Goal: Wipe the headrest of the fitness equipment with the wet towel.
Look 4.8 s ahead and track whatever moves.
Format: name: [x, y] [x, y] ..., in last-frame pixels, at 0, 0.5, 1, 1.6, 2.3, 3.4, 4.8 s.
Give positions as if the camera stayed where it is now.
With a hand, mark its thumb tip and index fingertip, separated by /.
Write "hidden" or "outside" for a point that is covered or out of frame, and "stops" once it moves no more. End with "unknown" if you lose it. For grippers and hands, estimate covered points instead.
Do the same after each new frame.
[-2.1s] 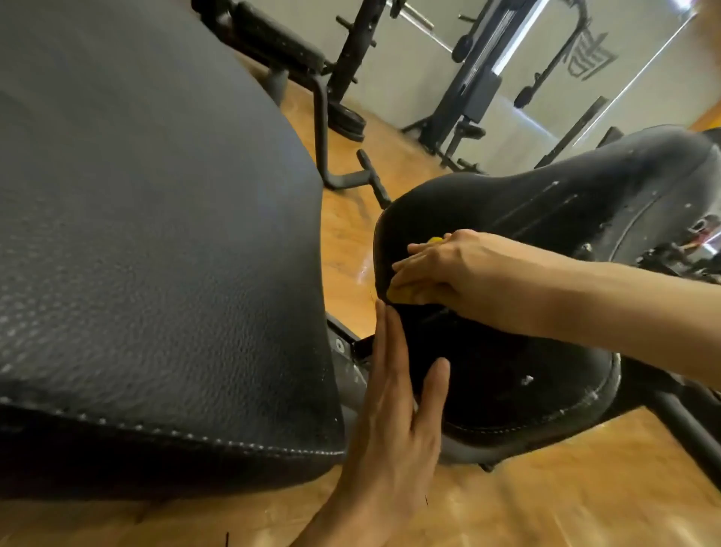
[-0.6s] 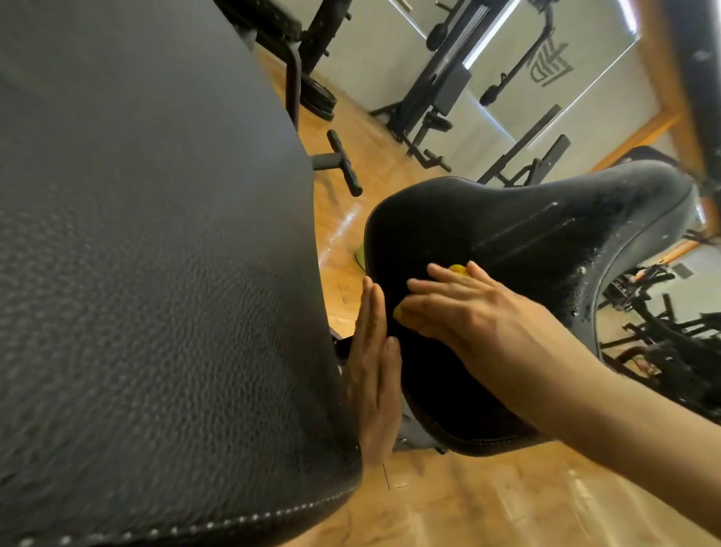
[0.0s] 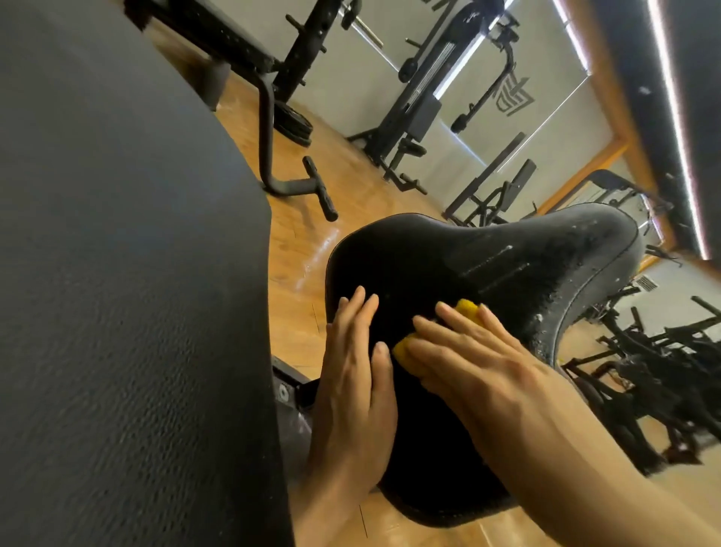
folded yellow towel: [439, 329] [445, 296] [417, 270] [477, 233] [464, 224] [546, 209] [557, 263]
left hand: [382, 339]/[378, 286] [384, 338]/[366, 284] [391, 340]/[368, 280] [417, 343]/[408, 295] [416, 348]/[408, 301] [421, 344]/[411, 294] [427, 355]/[416, 296]
right hand: [420, 375]/[399, 353] [429, 331]/[403, 315] [384, 307]/[354, 284] [441, 267]/[436, 255] [472, 224]/[464, 220] [542, 199]/[534, 199] [548, 297]/[524, 259]

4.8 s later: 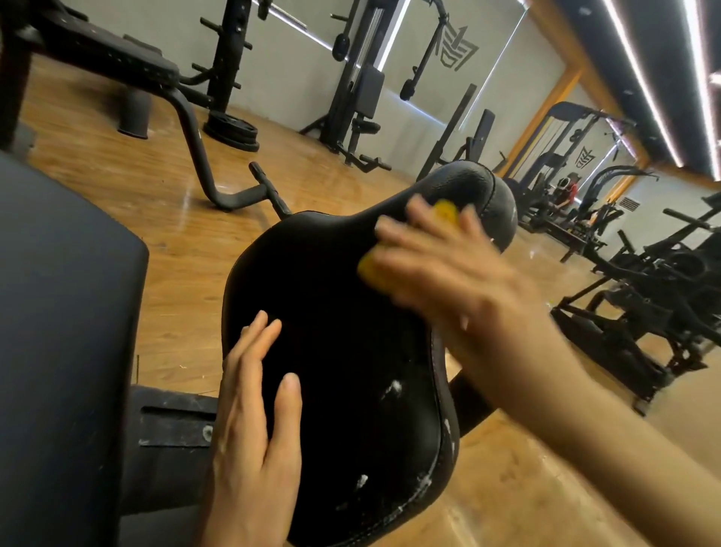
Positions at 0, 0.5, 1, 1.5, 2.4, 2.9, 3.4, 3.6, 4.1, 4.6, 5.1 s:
folded yellow towel: [410, 242] [421, 225] [406, 383] [416, 477] [353, 437] [294, 428] [315, 446] [321, 455] [286, 493] [340, 520] [394, 519]
left hand: [291, 378]/[284, 311] [291, 397]/[289, 330] [290, 399]/[286, 337] [261, 413]/[258, 351] [264, 414]/[261, 355] [227, 422]/[237, 367] [217, 418]/[233, 361] [215, 423]/[235, 365] [220, 439]/[243, 383] [233, 439]/[235, 377] [321, 428]/[325, 353]
right hand: [407, 283]/[377, 246] [398, 263]/[379, 237] [396, 435]/[363, 391] [397, 537]/[350, 487] [313, 504]/[288, 456] [255, 521]/[255, 474] [295, 539]/[271, 482] [284, 537]/[267, 483] outside/[248, 498] outside/[294, 541] outside/[375, 531]

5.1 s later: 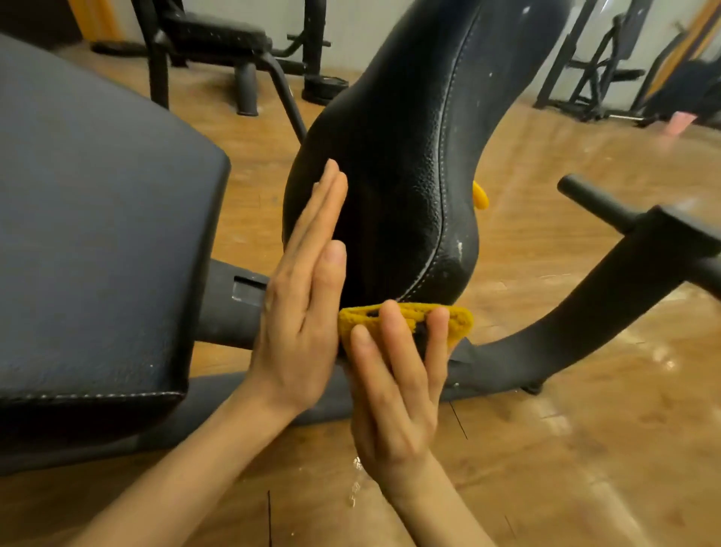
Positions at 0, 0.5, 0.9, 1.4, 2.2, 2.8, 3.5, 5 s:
folded yellow towel: [403, 323] [428, 286] [453, 249] [491, 205] [505, 171] [509, 57] [518, 20] outside
left hand: [331, 243]/[336, 182] [341, 257]/[350, 193] [343, 254]/[356, 185] [383, 174]/[386, 107] [395, 178]/[400, 102] [410, 105]/[405, 18] [429, 111]/[435, 1] outside
right hand: [352, 354]/[368, 312] [407, 306]/[435, 258] [433, 265]/[466, 219] [473, 209]/[478, 171] [471, 175]/[467, 135] [483, 51]/[480, 28] [489, 19]/outside outside

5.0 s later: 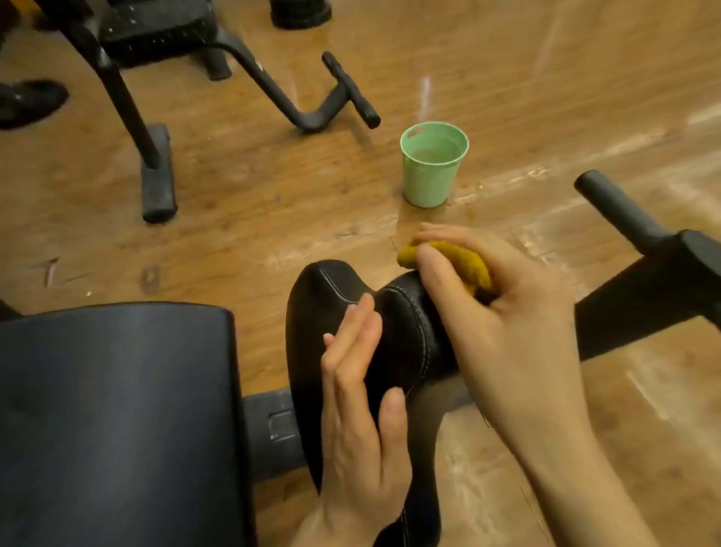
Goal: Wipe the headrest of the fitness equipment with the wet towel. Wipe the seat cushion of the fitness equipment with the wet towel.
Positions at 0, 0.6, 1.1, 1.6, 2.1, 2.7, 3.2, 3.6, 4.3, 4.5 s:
folded yellow towel: [448, 262] [405, 254] [455, 313] [535, 501] hidden outside outside outside outside outside
left hand: [409, 376]/[397, 307] [412, 389]/[372, 307] [407, 413]/[382, 328] outside/[389, 477] outside outside outside outside outside outside
right hand: [420, 252]/[406, 233] [355, 251]/[370, 279] [411, 347]/[434, 274] [510, 530]/[495, 439] unknown

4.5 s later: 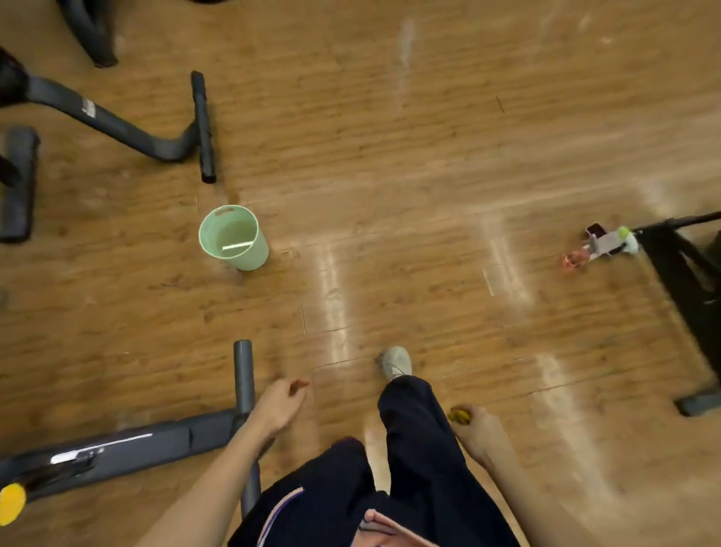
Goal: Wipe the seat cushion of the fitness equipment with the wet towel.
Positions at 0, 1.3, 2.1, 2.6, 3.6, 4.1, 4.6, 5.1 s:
folded yellow towel: [460, 416] [287, 53] outside outside outside outside outside outside
left hand: [303, 389]/[308, 383] [204, 127]/[210, 130] [101, 18]/[108, 23] [57, 22]/[63, 29] outside outside outside outside
right hand: [451, 428]/[452, 421] [287, 59]/[286, 64] outside outside outside outside outside outside

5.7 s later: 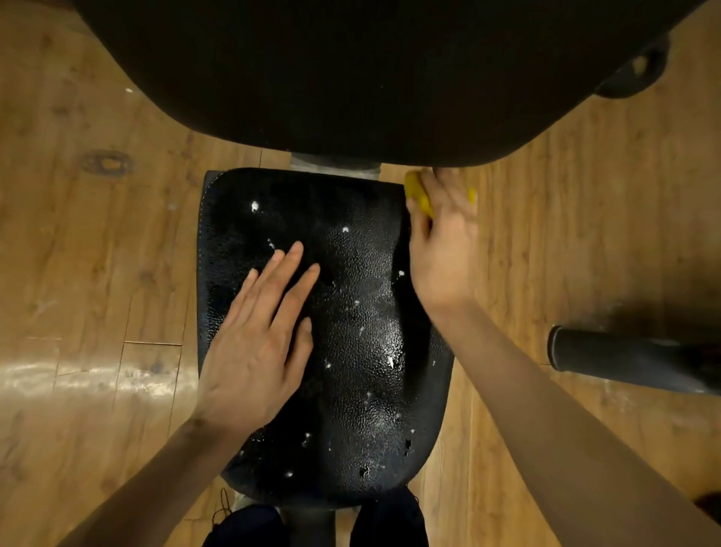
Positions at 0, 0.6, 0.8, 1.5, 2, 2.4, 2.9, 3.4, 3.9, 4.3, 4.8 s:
folded yellow towel: [435, 193] [440, 217] [359, 179] [400, 196] [367, 264] [347, 276] [330, 252] [292, 176] [235, 176] [210, 180] [278, 264]
left hand: [306, 317]/[310, 264] [307, 315]/[310, 263] [306, 316]/[311, 264] [290, 320]/[296, 268] [270, 334]/[271, 281] [272, 336]/[273, 282] [271, 334]/[274, 282] [271, 335]/[274, 281] [274, 334]/[276, 282] [273, 336]/[276, 282] [271, 386]/[255, 327]
right hand: [416, 201]/[424, 173] [433, 225]/[445, 197] [342, 188]/[348, 163] [380, 198]/[390, 172] [354, 282]/[357, 239] [333, 294]/[335, 247] [317, 262]/[322, 219] [284, 182]/[286, 151] [231, 183]/[223, 154] [202, 180]/[197, 154] [273, 280]/[263, 237]

